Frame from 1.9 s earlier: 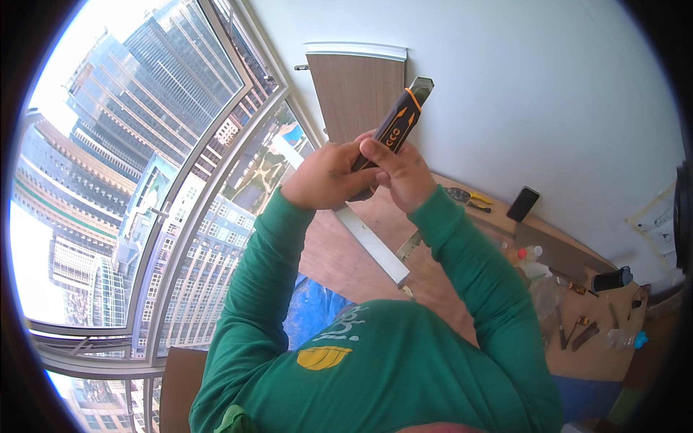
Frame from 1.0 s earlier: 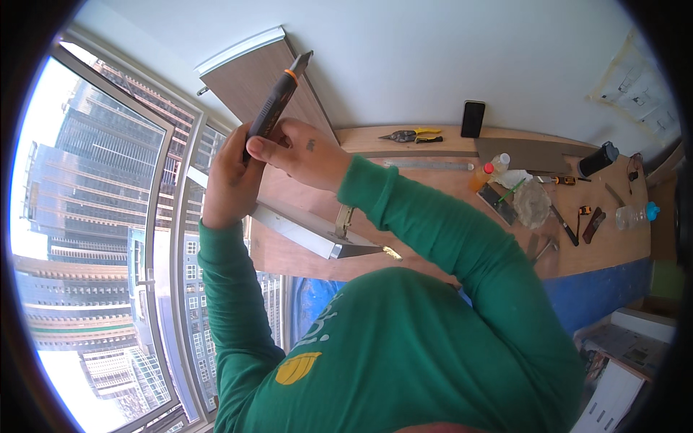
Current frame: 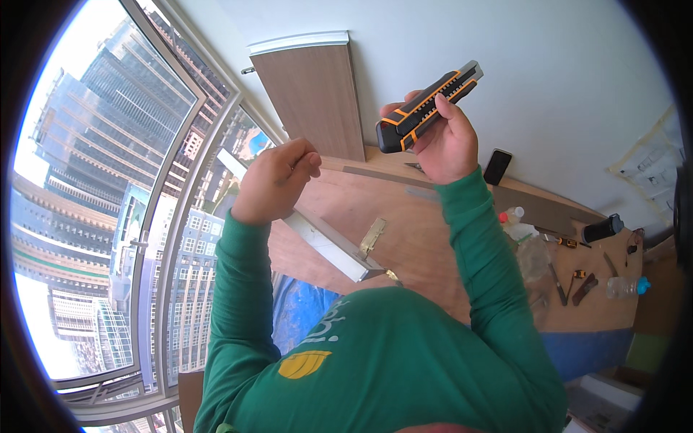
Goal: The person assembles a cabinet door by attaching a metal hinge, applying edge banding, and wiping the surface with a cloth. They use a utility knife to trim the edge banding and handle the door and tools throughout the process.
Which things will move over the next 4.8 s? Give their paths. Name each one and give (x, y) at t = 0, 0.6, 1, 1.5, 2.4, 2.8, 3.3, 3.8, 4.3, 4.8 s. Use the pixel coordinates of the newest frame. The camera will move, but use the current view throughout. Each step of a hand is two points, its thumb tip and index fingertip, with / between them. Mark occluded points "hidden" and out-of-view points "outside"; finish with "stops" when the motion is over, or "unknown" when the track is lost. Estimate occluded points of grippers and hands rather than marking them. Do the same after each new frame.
black and orange utility knife: (427, 108) (442, 157) (386, 179) (355, 175) (448, 188) (465, 269) (457, 280) (465, 283) (451, 245) (452, 225)
wood-grain cabinet door with white back and hinges: (317, 238) (317, 238) (317, 238) (317, 238) (320, 244) (339, 241) (336, 239) (337, 237) (334, 241) (331, 242)
left hand: (313, 155)/(313, 161) (318, 164)/(318, 152) (329, 162)/(326, 158) (330, 171)/(329, 164) (297, 177)/(295, 170) (296, 165)/(297, 158) (300, 160)/(300, 154) (297, 159)/(298, 154) (296, 163)/(295, 158) (284, 180)/(281, 173)
right hand: (444, 94)/(409, 96) (467, 140)/(411, 152) (406, 151)/(379, 183) (360, 158)/(341, 173) (466, 171)/(441, 171) (476, 247)/(460, 258) (468, 258)/(451, 273) (459, 272)/(461, 273) (447, 255)/(455, 246) (451, 224)/(451, 220)

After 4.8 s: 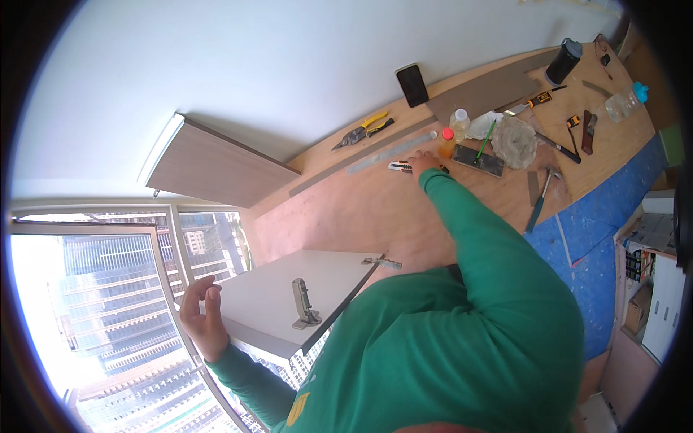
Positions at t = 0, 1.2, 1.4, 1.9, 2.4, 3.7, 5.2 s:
wood-grain cabinet door with white back and hinges: (290, 294) (261, 335) (263, 336) (264, 333) (255, 344) (266, 272) (262, 278)
left hand: (212, 287)/(211, 279) (214, 263)/(214, 259) (211, 266)/(214, 261) (208, 257)/(212, 254) (189, 255)/(204, 258) (275, 258)/(264, 242) (331, 277)/(341, 276)
right hand: (415, 167)/(412, 162) (428, 220)/(428, 215) (420, 232)/(422, 231) (402, 225)/(407, 231) (255, 326)/(219, 304) (252, 294)/(261, 280) (261, 293)/(264, 279)

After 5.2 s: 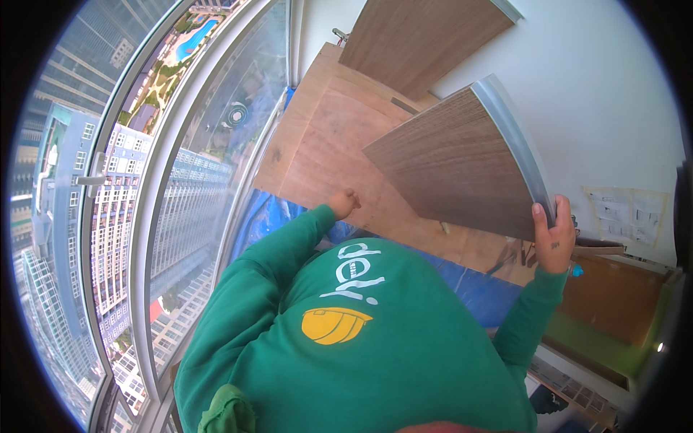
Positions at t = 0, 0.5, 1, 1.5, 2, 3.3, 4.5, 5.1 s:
wood-grain cabinet door with white back and hinges: (460, 168) (456, 173) (456, 174) (460, 170) (465, 165) (474, 167) stops
left hand: (358, 195)/(360, 201) (370, 170)/(358, 151) (368, 166)/(362, 147) (382, 166)/(368, 140) (440, 156)/(416, 113) (459, 94)/(465, 89) (464, 93)/(468, 90) (465, 93)/(470, 91)
right hand: (539, 205)/(548, 202) (534, 215)/(544, 211) (533, 219)/(543, 216) (535, 213)/(545, 209) stops

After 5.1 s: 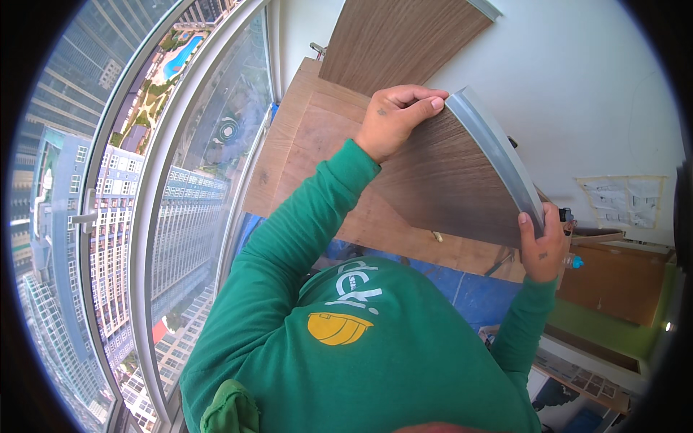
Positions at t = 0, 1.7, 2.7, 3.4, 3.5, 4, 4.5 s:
left hand: (439, 102)/(445, 98) (447, 91)/(452, 98) (445, 108)/(457, 101) (447, 103)/(457, 97) (447, 104)/(456, 98) (399, 129)/(401, 132) (372, 144)/(372, 149)

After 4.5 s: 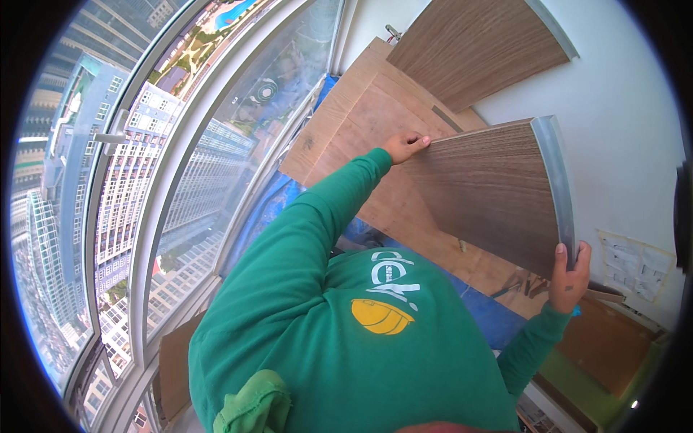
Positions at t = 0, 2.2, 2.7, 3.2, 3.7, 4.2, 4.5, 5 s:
wood-grain cabinet door with white back and hinges: (495, 195) (520, 263) (499, 238) (456, 212) (486, 236) (505, 257) (508, 250) (490, 233)
left hand: (428, 139)/(425, 144) (540, 269)/(525, 246) (540, 190)/(547, 149) (481, 195)/(480, 134) (543, 232)/(548, 142) (536, 277)/(549, 181) (535, 264)/(549, 177) (535, 261)/(547, 173)
right hand: (563, 244)/(573, 243) (510, 308)/(535, 286) (520, 268)/(509, 260) (471, 262)/(468, 262) (453, 267)/(451, 268) (461, 258)/(458, 258) (455, 226)/(457, 213) (475, 205)/(491, 179)

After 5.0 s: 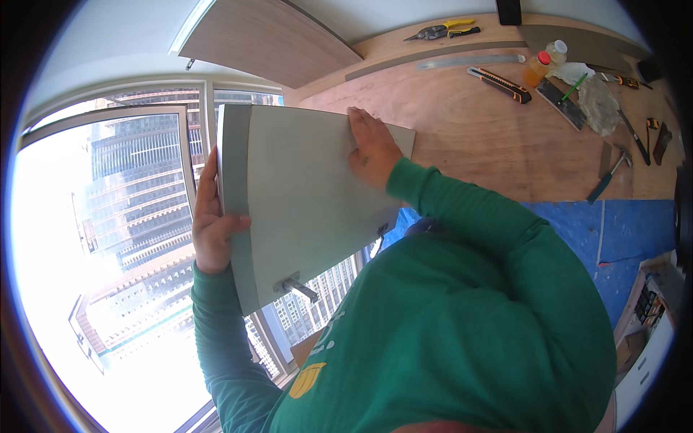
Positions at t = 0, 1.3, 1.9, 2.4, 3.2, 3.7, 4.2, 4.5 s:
left hand: (237, 229)/(221, 149) (243, 233)/(224, 149) (239, 232)/(222, 150) (236, 229)/(220, 149) (233, 222)/(220, 144) (249, 200)/(232, 148) (236, 182)/(225, 149) (237, 182)/(228, 151)
right hand: (356, 149)/(352, 109) (337, 157)/(341, 112) (401, 132)/(411, 124) (384, 128)/(400, 128) (366, 152)/(375, 120) (459, 163)/(459, 169) (482, 197)/(485, 197) (482, 191)/(486, 192)

